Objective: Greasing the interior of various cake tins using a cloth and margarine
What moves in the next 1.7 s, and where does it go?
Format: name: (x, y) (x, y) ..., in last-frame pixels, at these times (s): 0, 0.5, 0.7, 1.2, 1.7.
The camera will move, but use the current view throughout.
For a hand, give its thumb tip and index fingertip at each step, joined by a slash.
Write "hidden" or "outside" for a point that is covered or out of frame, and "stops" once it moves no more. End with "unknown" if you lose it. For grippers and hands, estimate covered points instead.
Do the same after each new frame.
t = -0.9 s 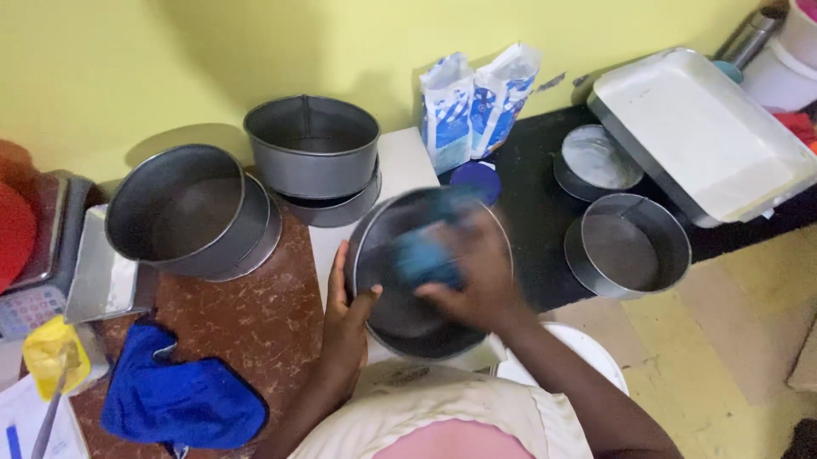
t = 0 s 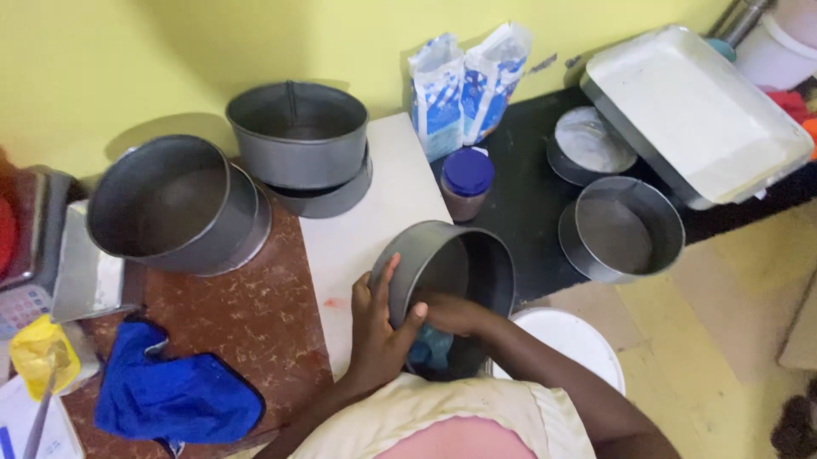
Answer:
round dark grey cake tin: (444, 301) (419, 284) (420, 288) (422, 292) (426, 285)
teal cloth: (431, 344) (434, 278) (420, 288) (409, 276) (438, 347)
left hand: (420, 307)/(393, 258) (370, 295)/(348, 260) (375, 293)/(346, 256) (394, 311)/(361, 256) (418, 304)/(390, 254)
right hand: (412, 317)/(411, 315) (454, 249)/(447, 230) (424, 320)/(416, 266) (418, 279)/(413, 274) (394, 321)/(392, 318)

